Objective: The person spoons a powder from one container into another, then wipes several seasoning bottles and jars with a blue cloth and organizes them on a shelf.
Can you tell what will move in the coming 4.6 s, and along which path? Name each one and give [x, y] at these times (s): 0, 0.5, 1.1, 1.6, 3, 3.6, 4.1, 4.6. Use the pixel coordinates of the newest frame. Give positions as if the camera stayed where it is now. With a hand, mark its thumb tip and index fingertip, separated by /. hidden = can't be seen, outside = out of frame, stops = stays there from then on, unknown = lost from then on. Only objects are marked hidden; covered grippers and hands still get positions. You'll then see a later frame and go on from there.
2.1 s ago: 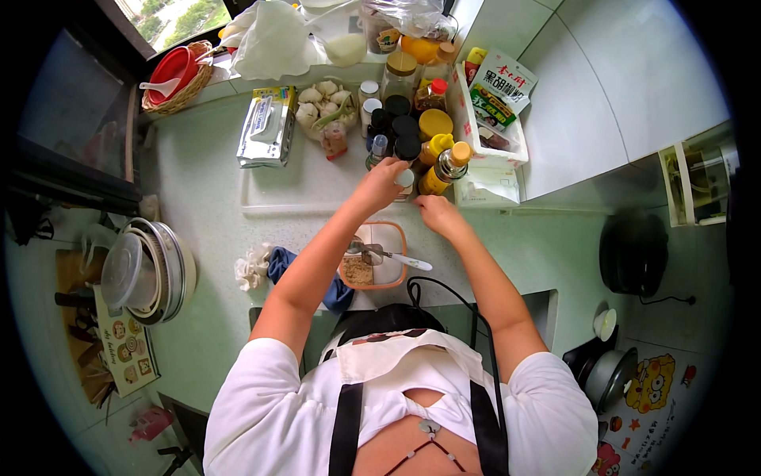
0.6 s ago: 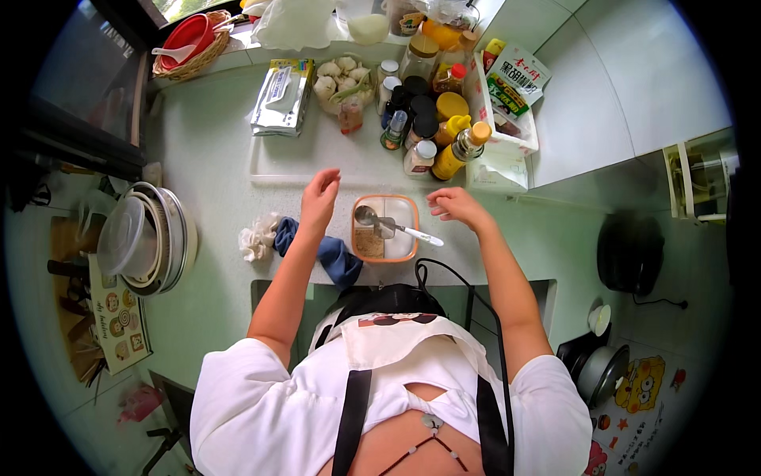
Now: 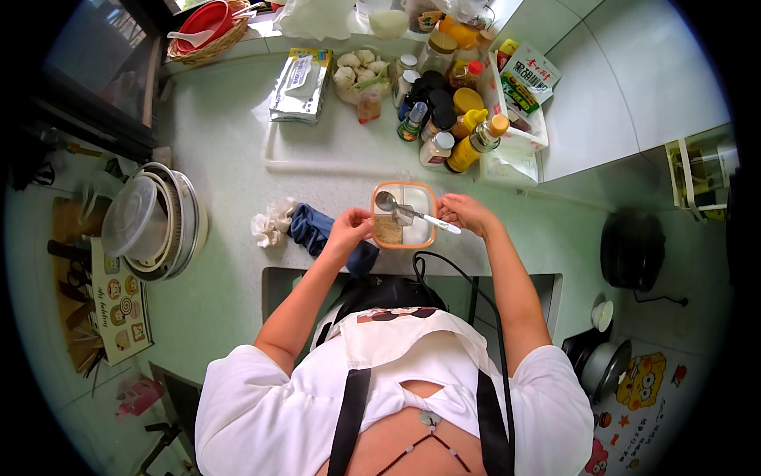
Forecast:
orange-rimmed seasoning container: [403, 215] [403, 215] [399, 216] [373, 179] [361, 136] [356, 130] stops
left hand: [371, 221]/[371, 215] [375, 226]/[372, 218] [373, 228]/[366, 220] [343, 191]/[336, 182] [333, 141]/[330, 137] [331, 134]/[327, 134] stops
right hand: [442, 198]/[438, 207] [440, 201]/[436, 209] [433, 204]/[424, 199] [410, 159]/[400, 158] [388, 91]/[386, 87] [411, 85]/[411, 84] [411, 91]/[411, 87] [411, 92]/[412, 91]

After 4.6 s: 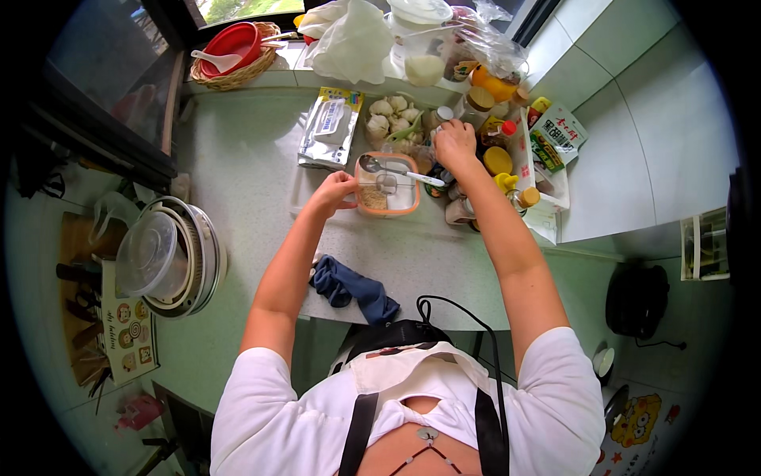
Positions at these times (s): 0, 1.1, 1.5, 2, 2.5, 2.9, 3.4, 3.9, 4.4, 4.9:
small clear seasoning bag: [423, 157] [423, 157] [423, 157] [455, 154] [449, 208] [447, 214] [447, 210] [444, 212] [488, 246] [465, 240]
left hand: [362, 183]/[355, 183] [353, 185]/[349, 183] [352, 183]/[349, 183] [350, 183]/[347, 184] [349, 182]/[347, 184] [350, 181]/[347, 185] [352, 186]/[348, 185] [351, 187]/[347, 185] [348, 205]/[344, 195] [370, 241]/[366, 232]
right hand: [441, 145]/[442, 144] [436, 143]/[434, 141] [439, 152]/[437, 151] [468, 150]/[473, 151] [459, 202]/[462, 202] [459, 209]/[463, 208] [462, 203]/[464, 202] [457, 205]/[459, 204] [502, 240]/[502, 239] [475, 228]/[476, 226]

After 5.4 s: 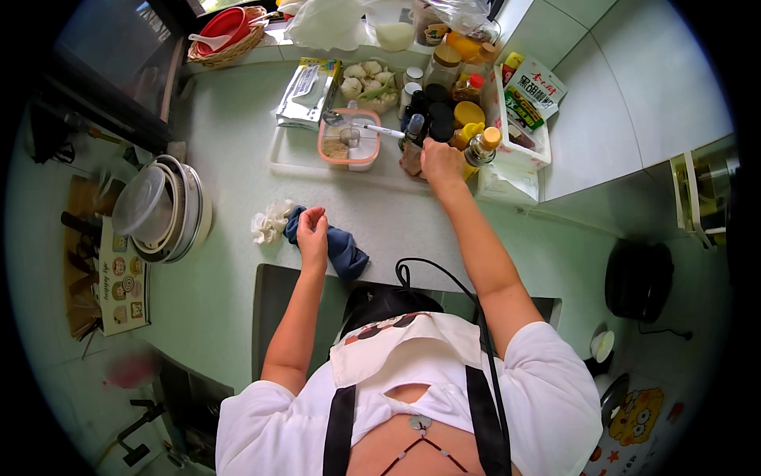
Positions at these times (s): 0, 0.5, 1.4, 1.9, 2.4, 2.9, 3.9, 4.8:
orange-rimmed seasoning container: [348, 138] [348, 138] [350, 137] [347, 135] [352, 134] [362, 136] stops
left hand: [324, 216]/[322, 209] [317, 193]/[315, 186] [331, 154]/[332, 144] [330, 159]/[329, 147] [338, 160]/[336, 147] [353, 166]/[349, 153] [309, 133]/[294, 127] [273, 113]/[271, 117]
right hand: [428, 149]/[429, 152] [408, 166]/[409, 162] [374, 160]/[378, 145] [376, 156]/[377, 141] [380, 147]/[378, 136] [393, 145]/[390, 134] [394, 146]/[390, 135] [395, 146]/[395, 138]

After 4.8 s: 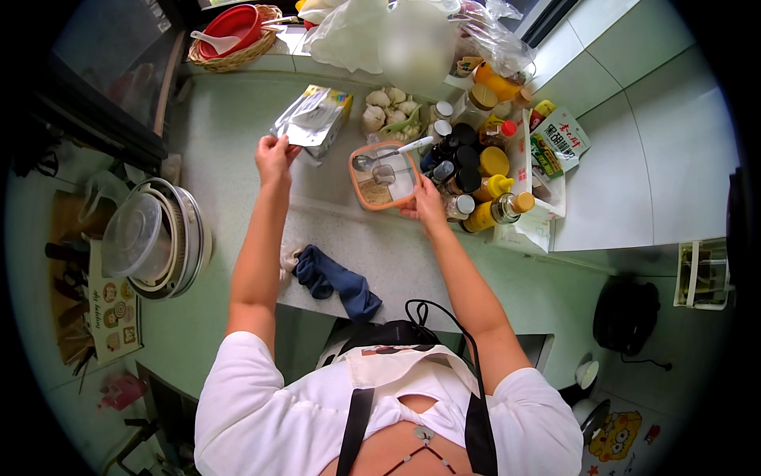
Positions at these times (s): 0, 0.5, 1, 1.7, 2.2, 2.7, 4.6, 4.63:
silver and yellow wipes pack: [312, 119] [284, 215] [299, 216] [299, 216] [299, 216] [299, 216] [285, 198] [287, 196]
clear bowl of garlic: [391, 114] [391, 114] [391, 114] [364, 113] [337, 106] stops
left hand: [283, 136]/[281, 140] [257, 262]/[254, 264] [342, 127]/[335, 124] [344, 120]/[341, 119] [315, 114]/[316, 111] [309, 112]/[307, 111] [259, 230]/[258, 237] [258, 227]/[257, 234]
right hand: [413, 185]/[412, 174] [413, 186]/[412, 174] [423, 197]/[422, 184] [420, 200]/[421, 186] [404, 202]/[410, 192] [405, 206]/[412, 196] [415, 207]/[413, 203] [414, 206]/[413, 201]

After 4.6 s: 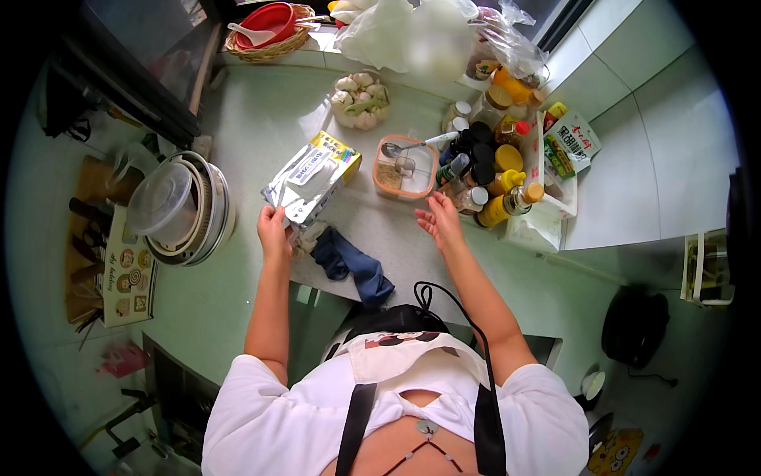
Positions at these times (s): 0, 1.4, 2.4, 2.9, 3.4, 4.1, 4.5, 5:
white-handled metal spoon: [421, 144] [421, 144] [421, 144] [421, 144] [422, 149] [419, 158] [419, 174] [424, 181]
silver and yellow wipes pack: [312, 178] [335, 139] [340, 157] [338, 155] stops
left hand: [281, 207]/[280, 213] [294, 123]/[293, 126] [294, 141]/[294, 145] [289, 144]/[285, 143] [335, 186]/[337, 181] [352, 199]/[354, 194] [357, 211]/[358, 207] [339, 256]/[339, 250]
right hand: [431, 197]/[430, 193] [427, 193]/[429, 182] [430, 193]/[433, 180] [434, 193]/[436, 184] [436, 153]/[438, 150] [439, 172]/[444, 173] [434, 210]/[435, 197] [403, 243]/[404, 232]

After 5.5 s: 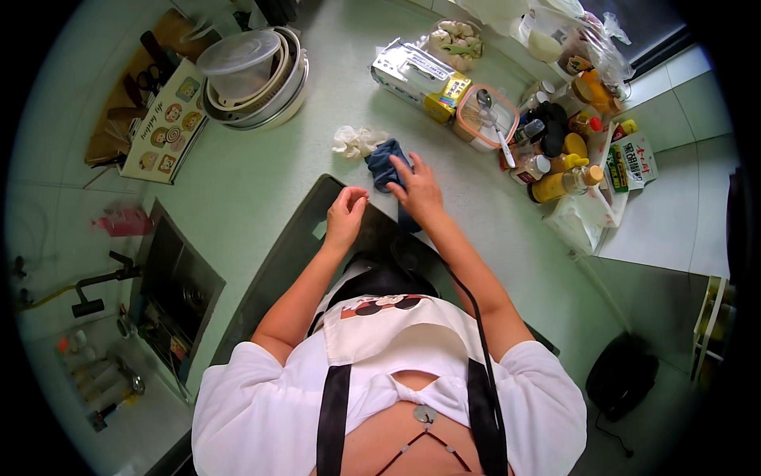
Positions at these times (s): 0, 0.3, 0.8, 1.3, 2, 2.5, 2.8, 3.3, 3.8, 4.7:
blue cloth: [389, 169] [395, 170] [505, 228] [386, 142] [552, 271] [588, 332] [579, 323] [523, 266] [435, 197] [260, 180]
crumpled white wipe: [357, 142] [364, 141] [365, 145] [336, 155] [469, 225] [477, 246] [457, 252] [407, 254] [286, 265] [227, 269]
left hand: [363, 199]/[364, 194] [357, 169]/[356, 146] [355, 148]/[364, 142] [334, 152]/[337, 143] [467, 232]/[473, 222] [473, 253]/[478, 239] [456, 255]/[459, 241] [407, 257]/[408, 243] [285, 266]/[280, 256] [219, 269]/[219, 262]
right hand: [394, 185]/[396, 161] [412, 197]/[403, 183] [496, 224]/[511, 219] [386, 168]/[384, 157] [549, 284]/[551, 270] [582, 330]/[592, 326] [576, 329]/[585, 320] [527, 266]/[530, 254] [445, 195]/[444, 179] [280, 185]/[271, 178]

